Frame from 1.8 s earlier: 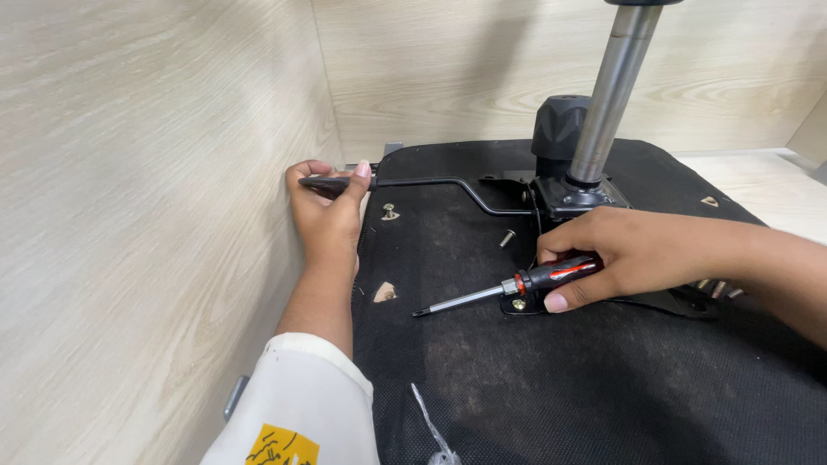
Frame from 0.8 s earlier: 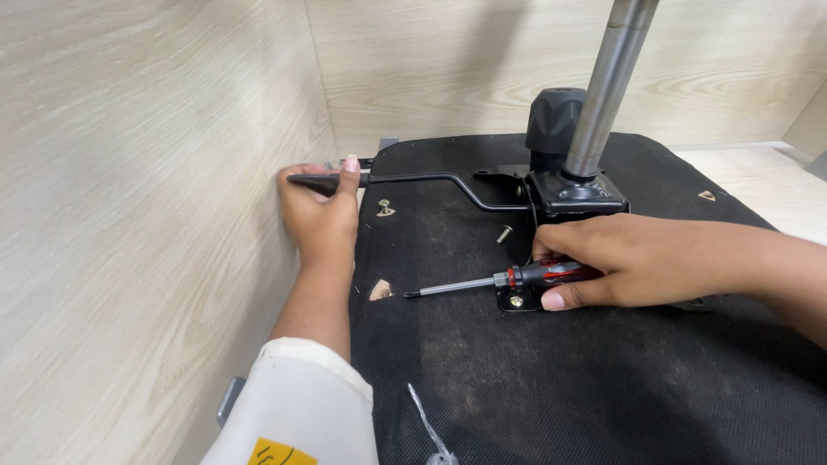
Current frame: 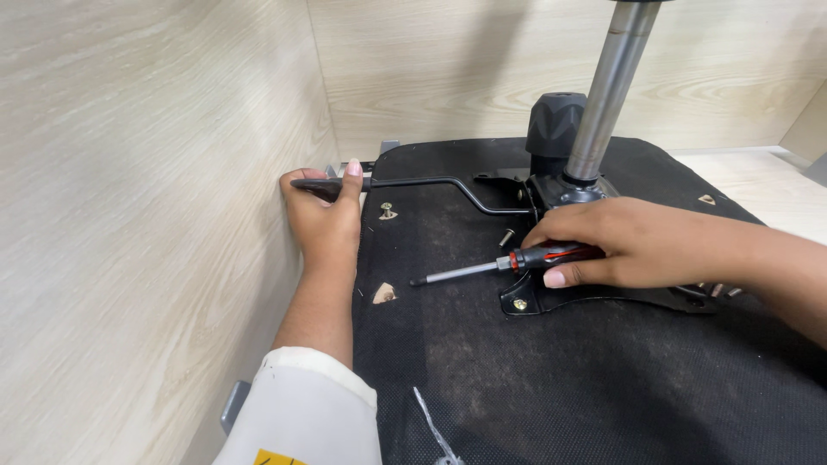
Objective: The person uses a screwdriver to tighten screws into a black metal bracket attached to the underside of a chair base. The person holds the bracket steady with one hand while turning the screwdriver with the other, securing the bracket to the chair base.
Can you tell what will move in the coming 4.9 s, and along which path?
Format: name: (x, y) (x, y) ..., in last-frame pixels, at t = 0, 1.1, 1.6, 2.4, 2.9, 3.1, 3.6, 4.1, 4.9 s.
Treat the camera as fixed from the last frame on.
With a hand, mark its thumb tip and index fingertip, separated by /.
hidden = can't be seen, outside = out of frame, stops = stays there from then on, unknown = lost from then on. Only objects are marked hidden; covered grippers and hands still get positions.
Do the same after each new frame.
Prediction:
left hand: (355, 165)/(320, 175) (390, 203)/(388, 211) (401, 204)/(392, 221) (387, 209)/(386, 214) (386, 207)/(379, 217) (386, 209)/(375, 215) (386, 208)/(386, 207) (385, 208)/(374, 202) (390, 212)/(385, 218)
right hand: (542, 286)/(523, 255) (556, 279)/(524, 228) stops

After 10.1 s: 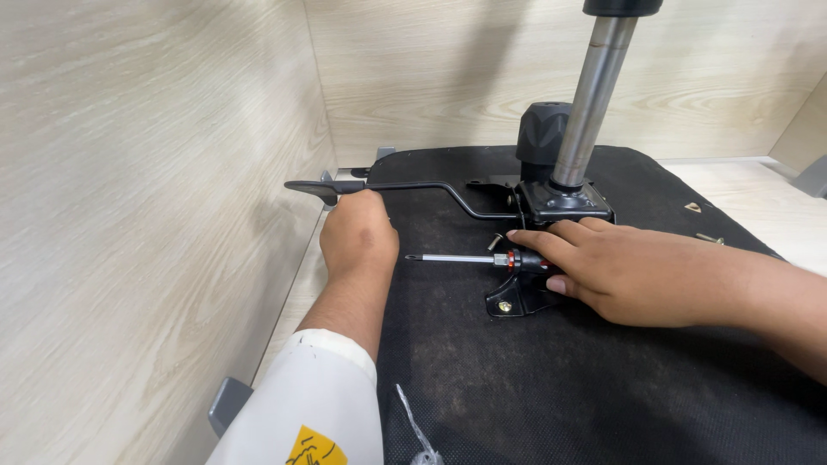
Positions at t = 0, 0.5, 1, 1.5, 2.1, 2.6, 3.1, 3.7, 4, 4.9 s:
left hand: (376, 226)/(378, 222) (390, 220)/(380, 230) (394, 214)/(383, 226) (388, 215)/(380, 224) (386, 214)/(381, 225) (389, 223)/(378, 231) (382, 210)/(370, 237) (386, 211)/(367, 234) (377, 206)/(366, 232) (401, 213)/(375, 243)

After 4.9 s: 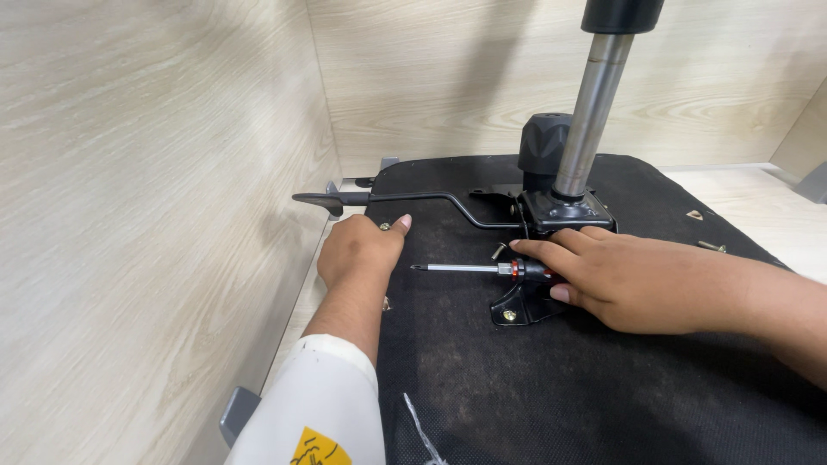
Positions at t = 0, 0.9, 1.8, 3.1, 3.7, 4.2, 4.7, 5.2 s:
left hand: (404, 224)/(379, 254) (391, 224)/(372, 237) (386, 228)/(385, 232) (385, 228)/(387, 231) (385, 231)/(386, 234) (391, 229)/(381, 236) stops

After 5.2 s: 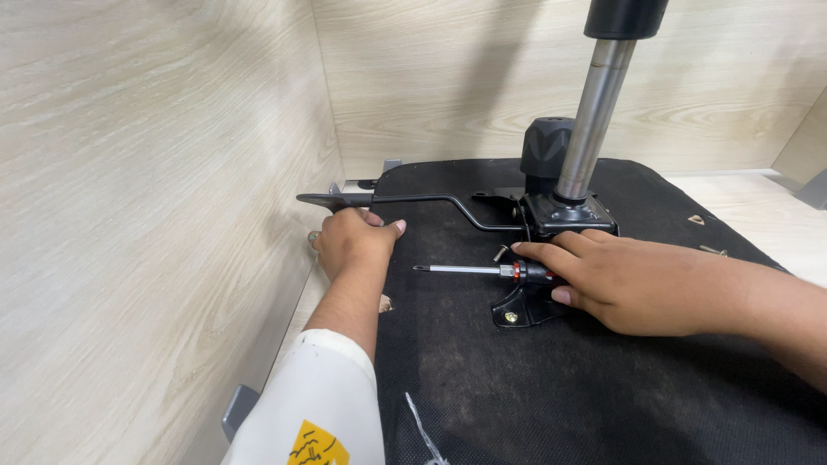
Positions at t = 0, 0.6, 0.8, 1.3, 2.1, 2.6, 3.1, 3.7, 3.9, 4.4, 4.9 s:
left hand: (399, 229)/(382, 233) (395, 228)/(384, 229) (395, 228)/(383, 236) (388, 229)/(390, 232) (389, 232)/(392, 236) (389, 235)/(386, 232) (389, 237)/(391, 242) (396, 237)/(384, 244) (391, 238)/(384, 218) (372, 240)/(405, 214) (389, 235)/(383, 236)

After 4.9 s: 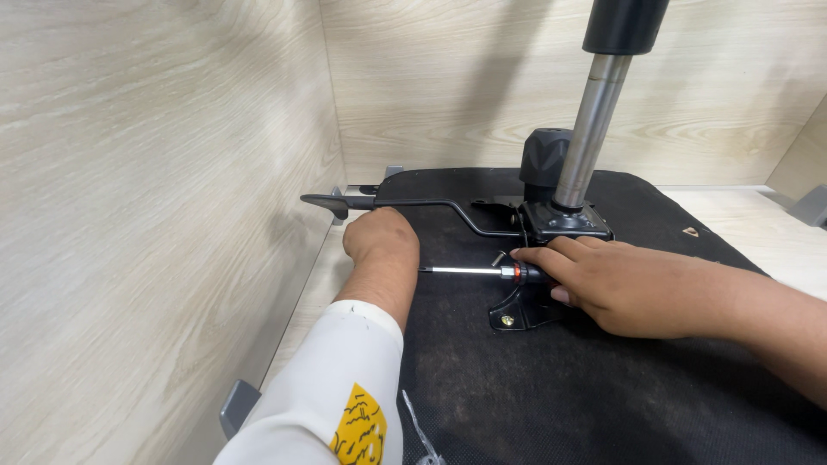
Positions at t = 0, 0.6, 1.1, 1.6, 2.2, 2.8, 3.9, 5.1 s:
left hand: (392, 241)/(386, 242) (374, 260)/(393, 211) (376, 244)/(403, 221) (385, 249)/(388, 222) (383, 234)/(398, 212) (373, 257)/(391, 215) (384, 254)/(385, 224) (388, 245)/(385, 233)

